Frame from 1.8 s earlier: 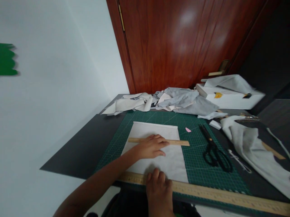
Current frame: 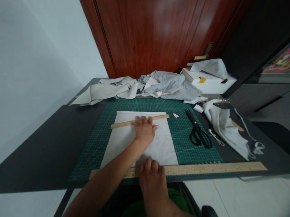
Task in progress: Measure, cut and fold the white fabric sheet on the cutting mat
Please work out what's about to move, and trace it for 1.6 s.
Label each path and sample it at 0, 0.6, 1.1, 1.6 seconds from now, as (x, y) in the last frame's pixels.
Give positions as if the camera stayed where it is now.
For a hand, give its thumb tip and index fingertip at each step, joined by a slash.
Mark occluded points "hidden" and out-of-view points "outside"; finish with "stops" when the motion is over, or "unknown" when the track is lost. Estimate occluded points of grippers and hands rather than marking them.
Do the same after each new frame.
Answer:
short wooden ruler: (140, 121) (141, 119) (142, 116) (142, 113)
left hand: (156, 126)/(151, 118) (156, 124)/(151, 116) (153, 120)/(147, 118) (152, 119)/(145, 115)

